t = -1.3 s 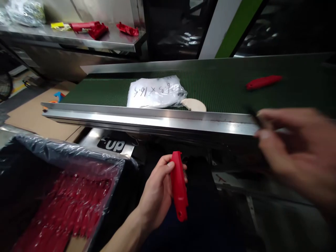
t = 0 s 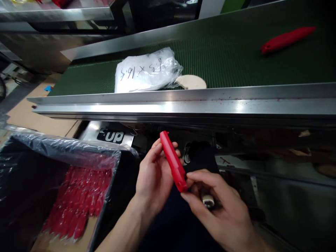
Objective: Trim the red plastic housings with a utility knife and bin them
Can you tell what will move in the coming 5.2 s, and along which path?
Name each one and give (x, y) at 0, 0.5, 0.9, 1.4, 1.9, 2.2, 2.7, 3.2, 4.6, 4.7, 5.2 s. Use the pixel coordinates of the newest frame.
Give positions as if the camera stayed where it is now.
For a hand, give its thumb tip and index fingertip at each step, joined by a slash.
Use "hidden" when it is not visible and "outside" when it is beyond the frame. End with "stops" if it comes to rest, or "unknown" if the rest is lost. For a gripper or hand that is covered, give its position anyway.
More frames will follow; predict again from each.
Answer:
red plastic housing: (174, 161) (190, 156) (195, 154) (194, 154) (175, 167) (177, 183) (178, 189) (177, 190) (167, 167) (167, 164) (183, 188)
cream-handled utility knife: (208, 199) (232, 166) (232, 165) (236, 168) (218, 193) (219, 158) (223, 155) (222, 156) (218, 199) (223, 198) (224, 150)
left hand: (163, 145)/(167, 141) (173, 155)/(175, 153) (176, 156)/(178, 157) (174, 153)/(176, 151) (170, 150)/(171, 143) (176, 161)/(182, 153) (177, 167)/(184, 159) (176, 167)/(183, 159) (166, 144)/(171, 138) (165, 144)/(170, 137) (203, 180)/(192, 164)
right hand: (188, 195)/(187, 180) (209, 161)/(207, 150) (228, 150)/(216, 145) (228, 160)/(218, 149) (199, 197)/(191, 167) (211, 164)/(194, 150) (209, 165)/(194, 154) (210, 167)/(194, 157) (211, 205)/(187, 198) (214, 200)/(193, 197) (210, 147)/(202, 137)

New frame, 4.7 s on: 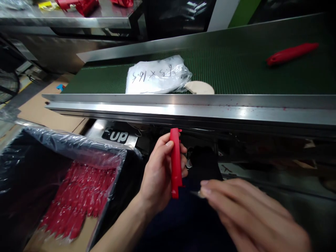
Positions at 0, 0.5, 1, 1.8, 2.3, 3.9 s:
red plastic housing: (175, 163) (190, 187) (184, 184) (183, 190) (186, 201) (178, 203)
cream-handled utility knife: (231, 200) (235, 151) (241, 160) (238, 161) (236, 161) (261, 162)
left hand: (175, 143)/(179, 137) (212, 180)/(199, 164) (204, 170)/(193, 158) (201, 173)/(199, 162) (203, 184)/(206, 170) (184, 168)/(190, 171)
right hand: (222, 201)/(202, 196) (219, 147)/(212, 138) (227, 171)/(212, 155) (227, 173)/(215, 158) (228, 169)/(215, 155) (241, 166)/(239, 152)

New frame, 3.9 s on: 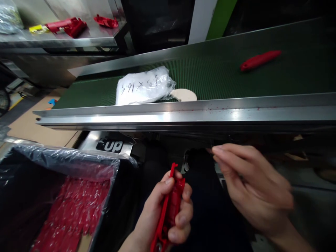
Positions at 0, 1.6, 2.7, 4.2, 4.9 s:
red plastic housing: (169, 209) (216, 76) stops
red plastic housing: (260, 60) (280, 72) (173, 202) (170, 195) (163, 167)
cream-handled utility knife: (236, 162) (249, 163) (208, 163) (209, 183) (212, 199)
left hand: (172, 173)/(179, 175) (317, 60)/(311, 23) (163, 175)/(173, 168) (160, 168)/(169, 162) (153, 148)/(158, 141)
right hand: (223, 167)/(215, 154) (254, 158)/(241, 149) (199, 171)/(182, 162) (200, 191)/(178, 181) (204, 205)/(183, 199)

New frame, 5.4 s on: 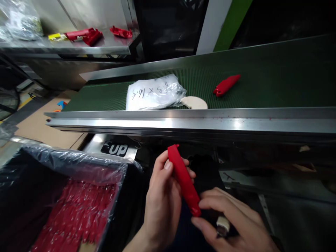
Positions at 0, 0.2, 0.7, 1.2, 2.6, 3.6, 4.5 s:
red plastic housing: (184, 180) (187, 176) (192, 167) (194, 167) (203, 168) (186, 195) (189, 185)
cream-handled utility knife: (223, 225) (236, 221) (255, 192) (260, 198) (245, 180) (242, 173) (243, 175)
left hand: (170, 162)/(174, 152) (167, 163)/(173, 151) (169, 164)/(169, 157) (177, 164)/(174, 157) (182, 171)/(186, 170) (190, 176)/(189, 159) (200, 189)/(194, 167)
right hand: (203, 214)/(200, 210) (213, 207)/(209, 201) (228, 185)/(224, 175) (229, 189)/(225, 172) (238, 163)/(229, 161) (229, 183)/(216, 167) (229, 176)/(216, 162)

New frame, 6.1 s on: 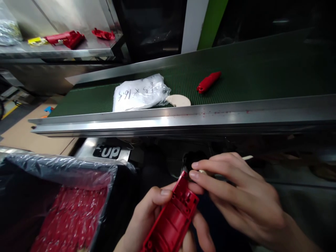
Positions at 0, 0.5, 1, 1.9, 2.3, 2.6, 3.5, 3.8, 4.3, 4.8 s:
red plastic housing: (172, 219) (176, 229) (159, 171) (150, 163) (136, 171) (135, 174) (133, 178) (136, 175) (138, 174) (141, 173)
cream-handled utility knife: (220, 166) (231, 159) (198, 200) (197, 160) (219, 86) (216, 90) stops
left hand: (170, 187)/(202, 191) (177, 203)/(209, 212) (150, 152)/(164, 144) (141, 147)/(153, 139) (131, 155)/(135, 147) (130, 160)/(133, 152) (129, 165)/(133, 156) (131, 163)/(136, 154) (135, 163)/(138, 154) (137, 160)/(140, 151)
right hand: (210, 184)/(193, 177) (222, 172)/(205, 163) (196, 209)/(176, 207) (200, 165)/(184, 160) (215, 91)/(207, 94) (152, 95)/(153, 97) (153, 98)/(158, 98) (152, 97)/(157, 96) (148, 98)/(152, 97) (153, 89)/(153, 89)

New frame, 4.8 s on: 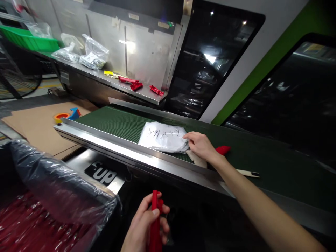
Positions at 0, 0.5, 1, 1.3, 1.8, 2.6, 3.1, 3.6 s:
red plastic housing: (156, 223) (157, 223) (162, 214) (167, 163) (172, 142) (169, 145) (186, 199) (220, 207)
small clear plastic bag: hidden hidden hidden (180, 140) (185, 135) (226, 144) (208, 206) (191, 218)
left hand: (159, 206)/(157, 194) (160, 207)/(159, 194) (168, 193)/(168, 182) (176, 150)/(175, 144) (176, 129)/(178, 134) (177, 133)/(175, 133) (201, 203)/(193, 192) (180, 216)/(178, 197)
right hand: (183, 140)/(182, 139) (172, 143)/(175, 143) (180, 137)/(181, 137) (179, 138)/(181, 139) (189, 130)/(189, 131) (235, 142)/(235, 139) (214, 208)/(208, 205) (235, 217)/(232, 215)

